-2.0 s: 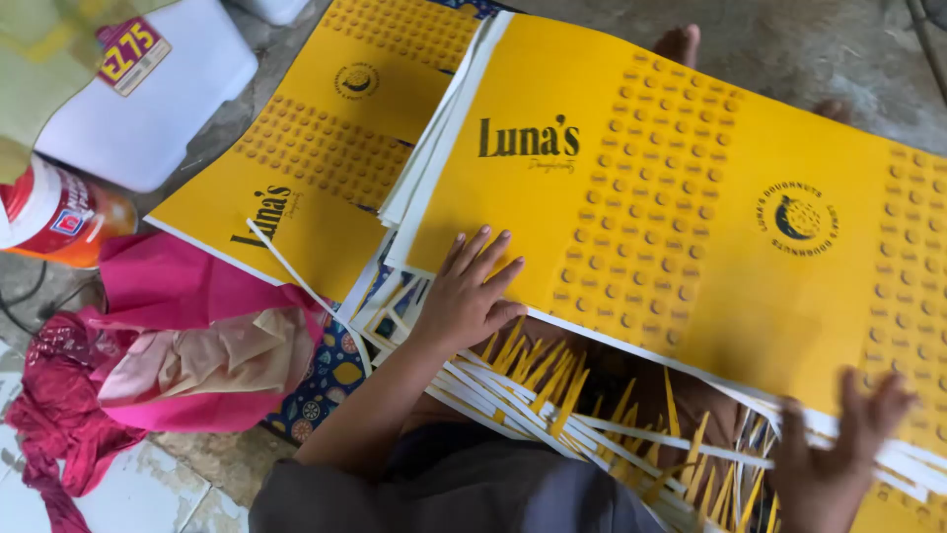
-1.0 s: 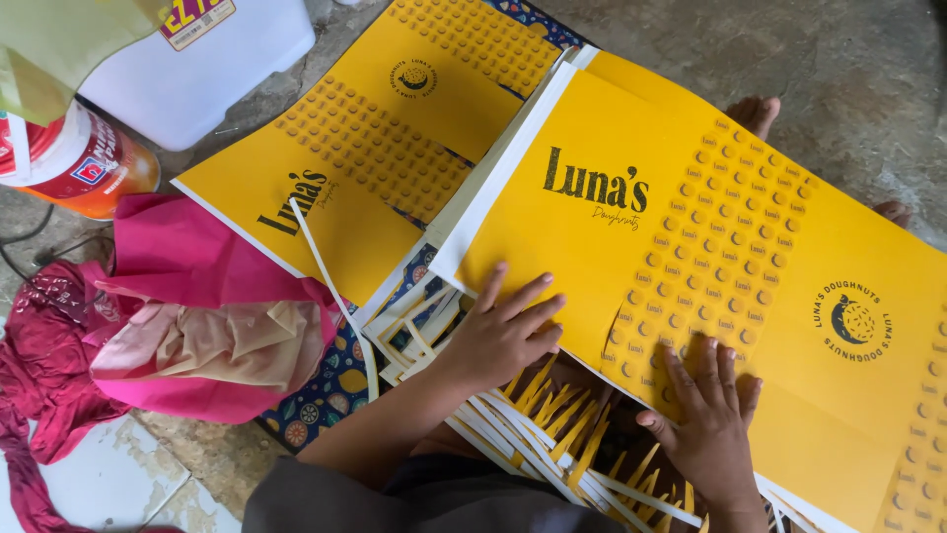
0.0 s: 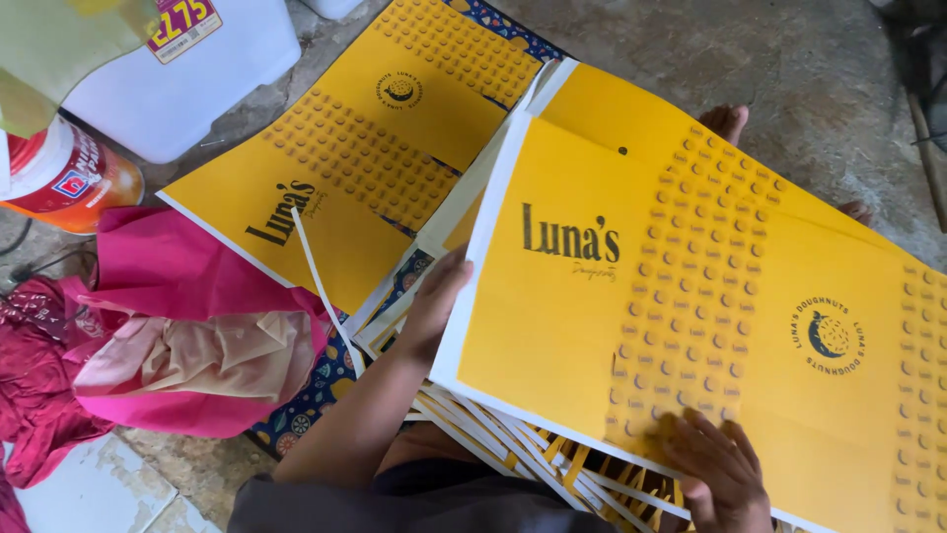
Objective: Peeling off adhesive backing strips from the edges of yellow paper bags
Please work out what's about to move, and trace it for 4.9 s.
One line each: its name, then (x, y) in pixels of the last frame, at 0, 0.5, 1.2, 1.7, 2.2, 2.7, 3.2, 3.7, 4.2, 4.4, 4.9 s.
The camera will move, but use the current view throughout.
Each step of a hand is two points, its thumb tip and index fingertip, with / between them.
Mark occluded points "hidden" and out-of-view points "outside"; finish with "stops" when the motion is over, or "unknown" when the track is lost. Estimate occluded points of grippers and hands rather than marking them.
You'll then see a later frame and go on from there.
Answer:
yellow Luna's paper bag sheet: (747, 303) (748, 250) (726, 244) (733, 263) (735, 270) (747, 275) (754, 278) (771, 288) (778, 299) (783, 304) (798, 304)
white edge strip: hidden hidden hidden (593, 409) (596, 407) (597, 409) (585, 394) (604, 393) (604, 386) (606, 391) (594, 400)
left hand: (468, 267)/(484, 240) (564, 415)/(572, 405) (538, 356)/(541, 372) (542, 352)/(543, 374) (533, 352)/(538, 372) (530, 356)/(547, 369) (518, 368)/(538, 354) (610, 408)/(612, 417) (616, 404)/(614, 417) (623, 408)/(619, 420) (599, 401)/(603, 415)
right hand: (690, 482)/(663, 449) (756, 382)/(765, 343) (696, 366)/(715, 321) (655, 354)/(678, 311) (657, 351)/(679, 310) (663, 344)/(681, 306) (676, 330)/(696, 300) (677, 325)/(701, 296) (681, 323)/(704, 297) (681, 324)/(705, 297) (686, 339)/(715, 309)

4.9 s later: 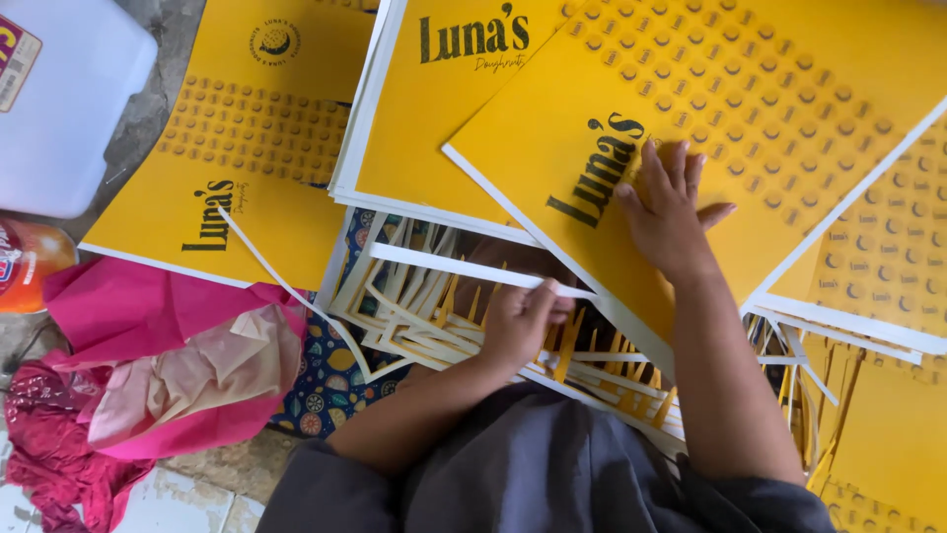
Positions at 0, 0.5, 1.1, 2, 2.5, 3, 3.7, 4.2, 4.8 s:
yellow Luna's paper bag sheet: (725, 104) (721, 92) (747, 97) (764, 104) (784, 174) (787, 184) (788, 185) (797, 177) (808, 180)
white edge strip: (547, 284) (522, 223) (526, 229) (520, 215) (475, 252) (576, 322) (575, 332) (549, 315) (620, 325)
left hand: (551, 284)/(561, 295) (560, 272)/(558, 277) (560, 278)/(560, 303) (555, 302)/(542, 281) (473, 277)/(449, 244) (526, 237)/(517, 196) (586, 208)/(586, 163) (587, 208)/(588, 165) (578, 216)/(583, 168)
right hand: (622, 189)/(647, 145) (644, 212)/(655, 170) (646, 201)/(657, 162) (630, 229)/(652, 180) (571, 369)/(552, 350) (576, 309)/(559, 329) (575, 325)/(564, 341) (537, 310)/(515, 323) (613, 321)/(587, 340)

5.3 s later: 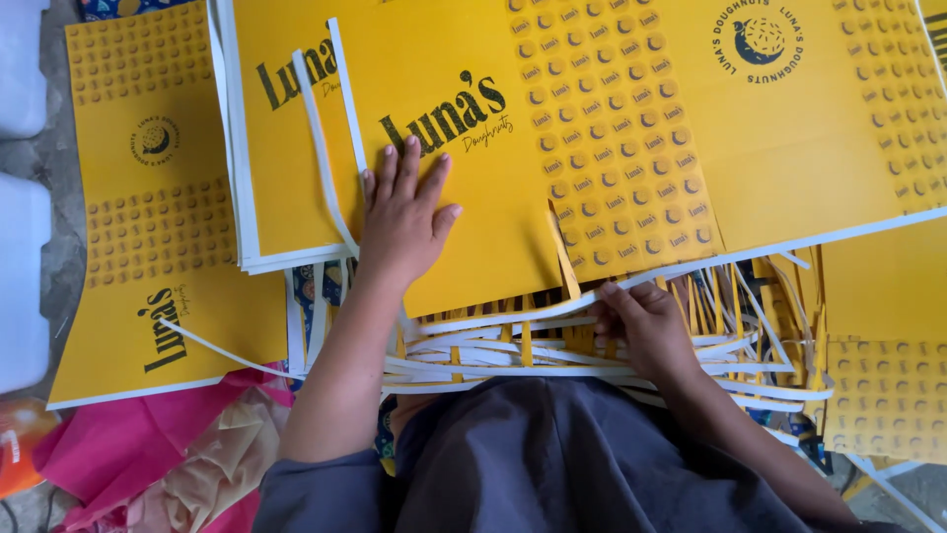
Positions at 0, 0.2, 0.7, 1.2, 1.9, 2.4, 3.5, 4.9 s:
yellow Luna's paper bag sheet: (673, 104) (678, 110) (608, 139) (609, 149) (604, 151) (603, 153) (608, 157) (536, 195)
white edge strip: (607, 290) (613, 290) (651, 284) (646, 299) (643, 300) (611, 305) (668, 295) (728, 372)
left hand: (457, 202)/(446, 157) (454, 206)/(445, 158) (403, 218)/(391, 185) (621, 187)/(608, 122) (615, 190)/(606, 125) (613, 191)/(604, 126) (616, 189)/(608, 125) (704, 190)/(704, 122)
right hand: (605, 287)/(612, 305) (606, 300)/(599, 310) (673, 285)/(664, 289) (648, 297)/(643, 310) (642, 299)/(636, 321) (605, 300)/(596, 316) (684, 301)/(641, 310) (716, 368)/(695, 396)

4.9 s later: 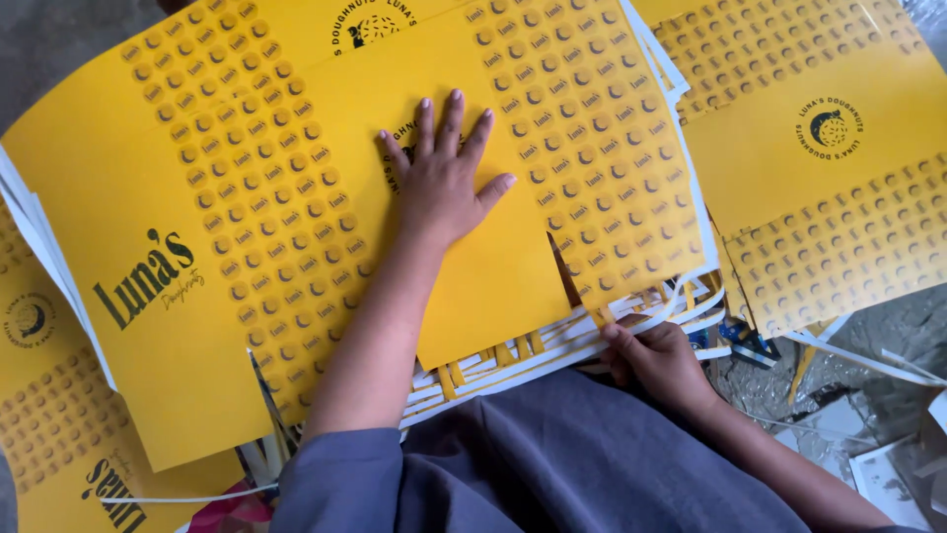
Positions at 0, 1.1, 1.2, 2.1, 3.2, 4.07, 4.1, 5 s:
yellow Luna's paper bag sheet: (363, 244) (371, 228) (374, 226) (364, 199) (352, 172) stops
white edge strip: (621, 326) (712, 283) (713, 283) (668, 185) (649, 110) (650, 32) (644, 32) (654, 24)
left hand: (513, 175)/(488, 111) (505, 196)/(487, 133) (504, 197)/(487, 135) (501, 202)/(484, 140) stops
right hand: (609, 327)/(604, 360) (709, 292)/(703, 318) (709, 292)/(700, 316) (674, 198)/(665, 209) (650, 126)/(664, 134) (644, 42)/(657, 29) (638, 41)/(649, 31) (662, 20)/(669, 13)

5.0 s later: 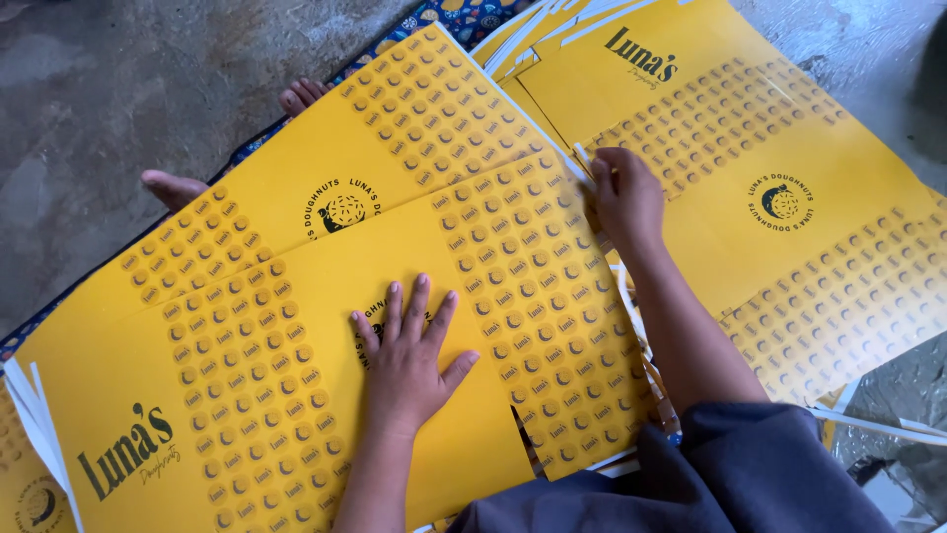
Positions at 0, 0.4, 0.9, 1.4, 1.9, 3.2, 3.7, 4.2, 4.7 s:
yellow Luna's paper bag sheet: (318, 370) (326, 370) (412, 309) (846, 129) (796, 198) (589, 358) stops
yellow Luna's paper bag sheet: (274, 219) (274, 219) (274, 219) (274, 219) (274, 219) (274, 219) (274, 219) (307, 287) (306, 287)
white edge strip: (589, 166) (626, 227) hidden hidden hidden hidden hidden hidden hidden
left hand: (477, 355)/(453, 297) (478, 352)/(455, 294) (594, 460)/(614, 422) (624, 466)/(640, 418) (612, 460)/(630, 411) outside/(214, 531) outside outside outside
right hand: (595, 163)/(600, 155) (627, 316)/(625, 289) (723, 283)/(716, 273) (885, 346)/(879, 347) (843, 366)/(885, 373) unknown

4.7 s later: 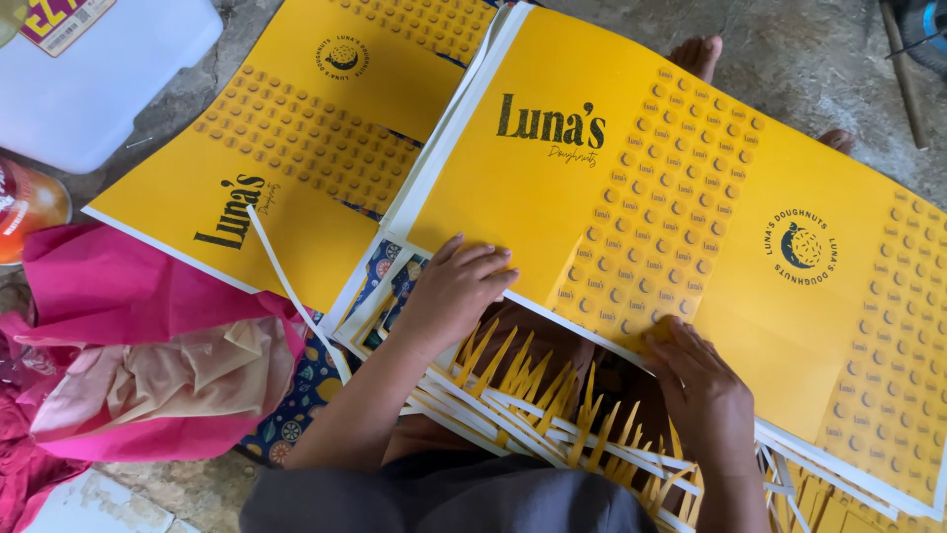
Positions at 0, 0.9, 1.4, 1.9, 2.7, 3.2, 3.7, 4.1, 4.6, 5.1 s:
yellow Luna's paper bag sheet: (725, 234) (784, 294) (770, 255) (790, 252) (760, 234) (759, 240) (773, 239) (776, 241) (808, 265) (819, 268)
white edge strip: hidden hidden hidden hidden (595, 384) (591, 376) (596, 373) (592, 374) (575, 361) (572, 346)
left hand: (488, 294)/(519, 275) (437, 270)/(415, 230) (523, 445)/(539, 389) (593, 449)/(602, 436) (551, 354)/(550, 361) (509, 315)/(518, 325) (581, 362)/(576, 363) (592, 373)/(590, 382) (575, 328)/(563, 329) (568, 338)/(557, 360)
right hand: (653, 361)/(651, 338) (766, 448)/(752, 453) (813, 418)/(816, 414) (635, 370)/(656, 317) (643, 342)/(663, 294) (646, 321)/(668, 281) (650, 310)/(674, 272) (655, 314)/(675, 274) (704, 332)/(717, 295) (708, 325)/(721, 292)

